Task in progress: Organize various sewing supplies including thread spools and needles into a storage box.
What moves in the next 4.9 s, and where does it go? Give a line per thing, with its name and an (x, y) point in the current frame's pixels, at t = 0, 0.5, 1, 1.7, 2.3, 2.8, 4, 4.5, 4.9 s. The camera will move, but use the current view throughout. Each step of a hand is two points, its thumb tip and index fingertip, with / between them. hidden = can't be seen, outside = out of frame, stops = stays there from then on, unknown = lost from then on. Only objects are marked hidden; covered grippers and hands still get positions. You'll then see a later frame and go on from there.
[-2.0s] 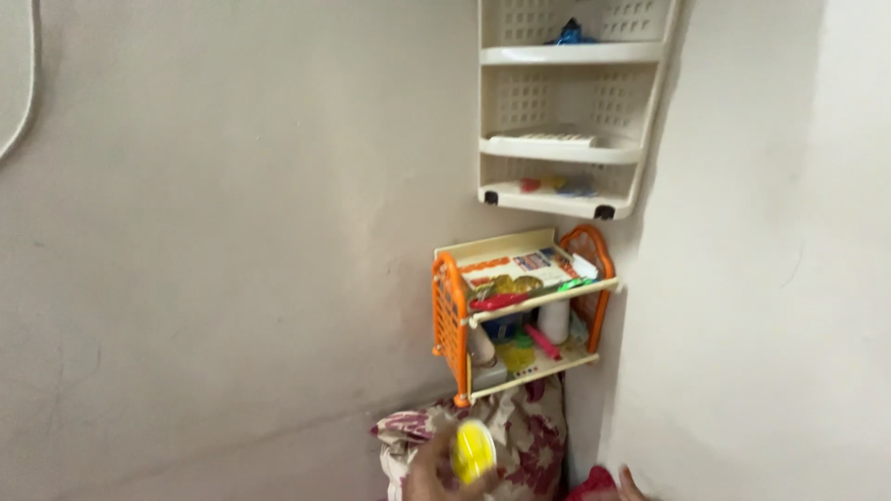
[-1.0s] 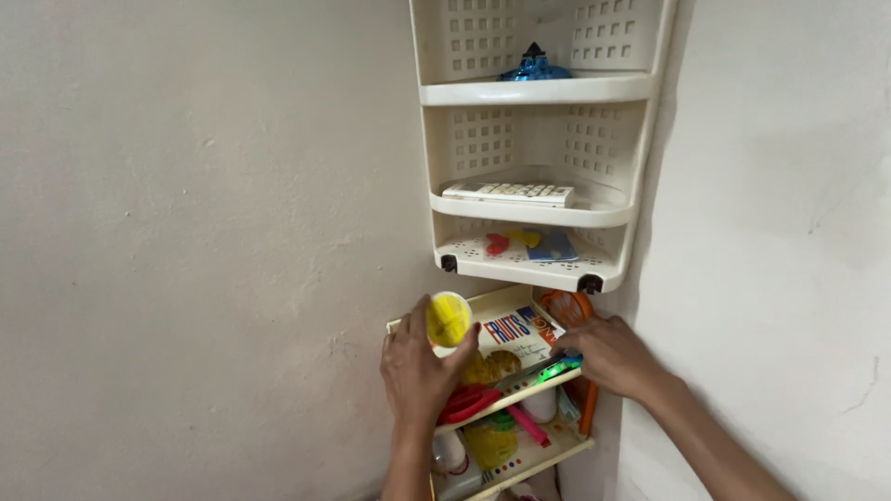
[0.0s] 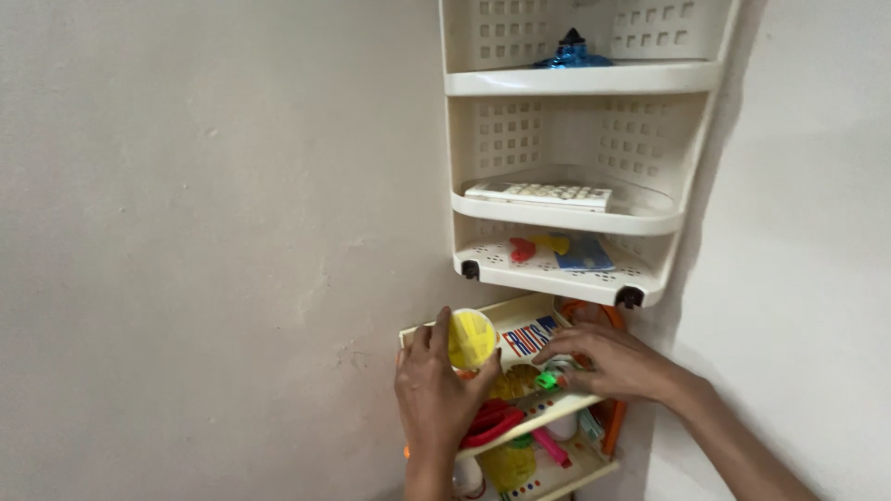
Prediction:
round yellow needle case: (469, 338) (453, 320) (459, 325) (456, 325) (460, 327) (457, 328) (475, 329) (492, 496) outside
small green plastic gadget: (548, 379) hidden hidden (540, 376) (557, 365) (556, 355) (548, 397) stops
small light blue packet: (598, 376) (598, 376) (598, 376) (598, 376) (598, 376) (598, 376) (564, 468) hidden hidden
left hand: (492, 357)/(443, 309) (484, 335)/(435, 301) (480, 341)/(432, 297) (478, 340)/(431, 297) (485, 343)/(436, 301) (482, 344)/(435, 302) (502, 345)/(456, 305) outside/(481, 463) outside
right hand: (559, 382)/(539, 365) (551, 382)/(530, 365) (533, 373)/(529, 363) (523, 393)/(514, 367) (595, 343)/(564, 323) (566, 367)/(552, 345) (576, 449)/(556, 445) (488, 416)/(491, 398) (522, 455)/(572, 422)

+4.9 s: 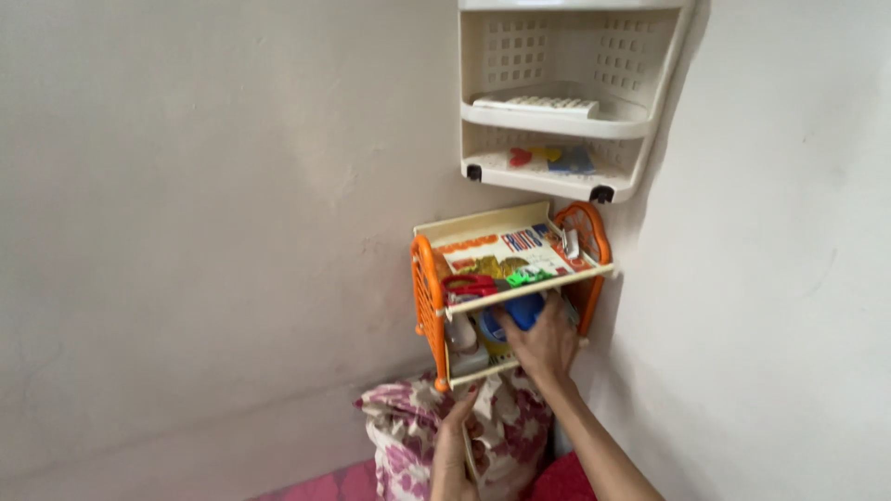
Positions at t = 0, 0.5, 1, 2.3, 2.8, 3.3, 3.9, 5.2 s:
round yellow needle case: (471, 452) outside outside outside outside outside outside outside
blue plastic jar: (501, 323) outside outside outside outside outside outside outside
blue jar lid: (523, 309) (527, 484) outside outside outside outside outside (531, 470)
left hand: (470, 394)/(477, 396) (475, 499)/outside outside outside outside outside outside outside/(498, 480)
right hand: (495, 318)/(540, 299) outside/(535, 452) outside outside outside outside outside outside/(517, 464)

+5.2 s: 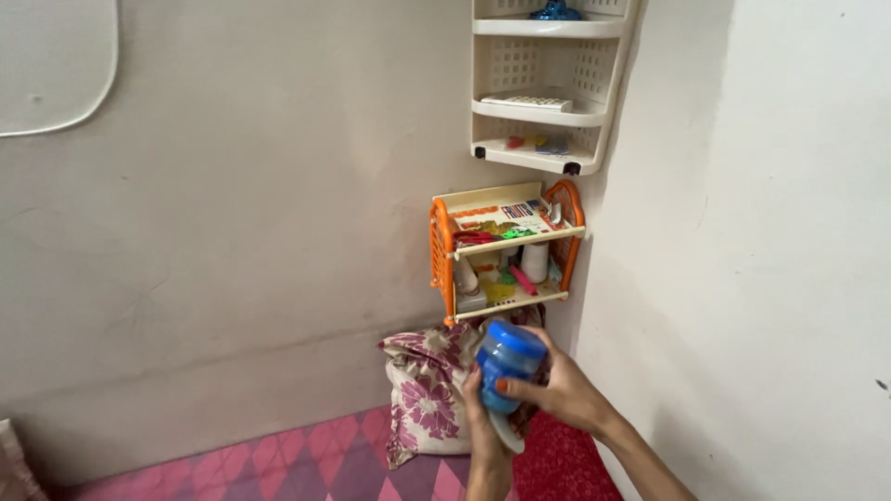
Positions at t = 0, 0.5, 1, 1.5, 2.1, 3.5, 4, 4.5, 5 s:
round yellow needle case: (508, 434) (504, 383) (510, 357) (515, 305) hidden hidden hidden hidden hidden
blue plastic jar: (507, 373) (511, 269) (501, 267) (491, 266) stops
blue jar lid: (515, 340) (529, 266) hidden hidden hidden hidden hidden hidden hidden
left hand: (472, 371)/(493, 363) (465, 358)/(487, 362) (503, 356)/(490, 349) (507, 304)/(495, 306) (468, 384)/(470, 385) outside outside outside outside
right hand: (511, 378)/(506, 337) (508, 276)/(539, 264) (499, 271)/(514, 260) (524, 297)/(519, 296) (511, 272)/(522, 273) outside/(388, 482) outside/(382, 485) (391, 493)/(386, 492) (385, 490)/(389, 495)

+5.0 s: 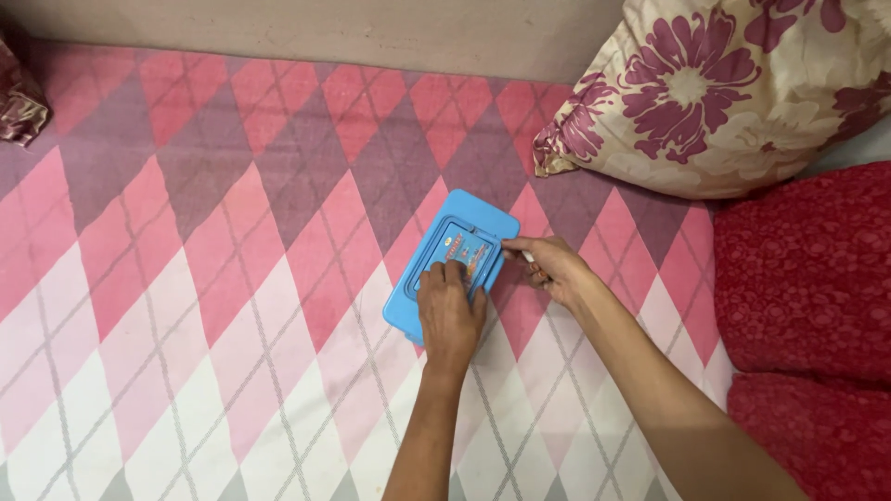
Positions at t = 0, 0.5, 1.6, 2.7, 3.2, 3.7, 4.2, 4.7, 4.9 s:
round yellow needle case: hidden hidden hidden hidden hidden outside (711, 287) (606, 359) (607, 362)
blue storage box with handle: (451, 263) (456, 272) (449, 280) hidden hidden hidden (465, 279) stops
white thread spool: (528, 256) (523, 244) hidden hidden hidden outside (728, 314) (721, 337) (719, 347)
left hand: (481, 291)/(464, 272) (484, 288)/(471, 266) (436, 246)/(439, 245) outside outside outside (736, 207)/(732, 201) (563, 356)/(564, 355) (556, 365)/(550, 359)
right hand: (507, 243)/(507, 251) (500, 245)/(499, 248) (462, 229)/(470, 218) outside outside outside (675, 298)/(729, 268) (607, 371)/(643, 343) (609, 375)/(646, 339)

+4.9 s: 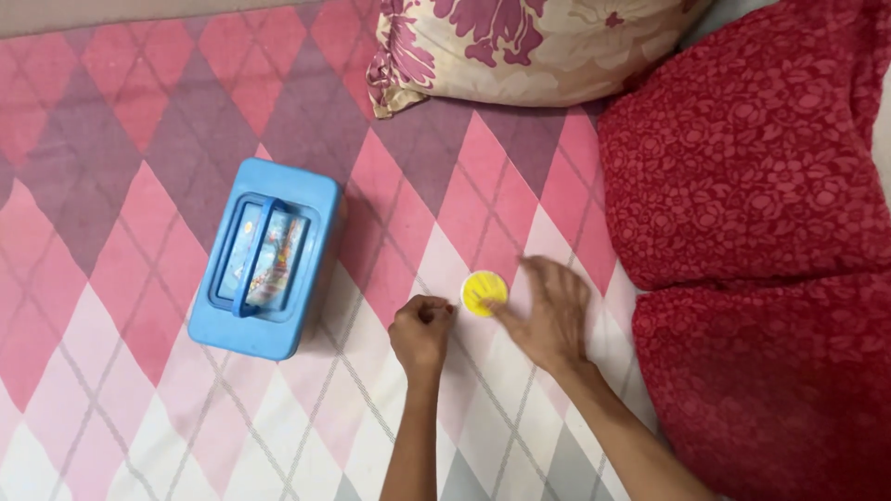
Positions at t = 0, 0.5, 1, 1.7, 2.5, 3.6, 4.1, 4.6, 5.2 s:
round yellow needle case: (484, 294) (478, 326) (480, 337) (478, 336) (475, 338) (468, 337) stops
white thread spool: (552, 262) (548, 290) stops
left hand: (445, 307)/(440, 302) (448, 304)/(492, 298) (467, 322)/(498, 303) (472, 336)/(497, 304) (470, 339)/(491, 303) (465, 354)/(485, 306) (469, 370)/(478, 302) stops
right hand: (490, 306)/(518, 260) (474, 374)/(484, 287) (471, 382)/(509, 270) (473, 383)/(519, 277) (470, 383)/(526, 278) (463, 395)/(527, 290) (464, 396)/(525, 291) (463, 396)/(522, 295) (463, 391)/(513, 294)

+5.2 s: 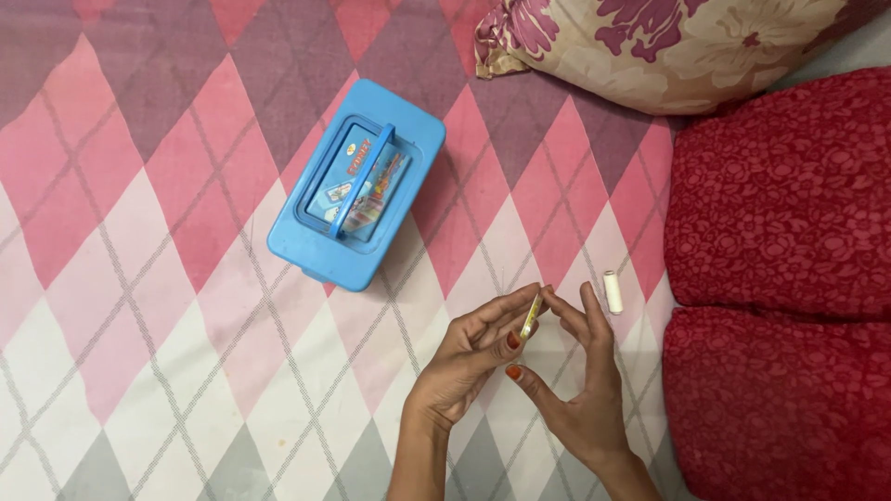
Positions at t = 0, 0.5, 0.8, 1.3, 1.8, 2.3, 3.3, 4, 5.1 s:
round yellow needle case: (529, 321) (511, 314) (510, 315) (440, 306) (456, 299) (468, 288) (466, 277) (487, 262) outside
left hand: (527, 349)/(533, 290) (480, 289)/(526, 294) (484, 295)/(525, 296) (419, 281)/(462, 281) (438, 273)/(468, 273) (458, 264)/(490, 274) (439, 244)/(489, 260) (455, 237)/(498, 241) outside
right hand: (510, 371)/(585, 286) (491, 355)/(574, 269) (493, 356)/(574, 272) (520, 263)/(527, 260) (498, 255)/(496, 233) (496, 235)/(501, 226) (460, 314)/(471, 246) (470, 289)/(495, 221) outside

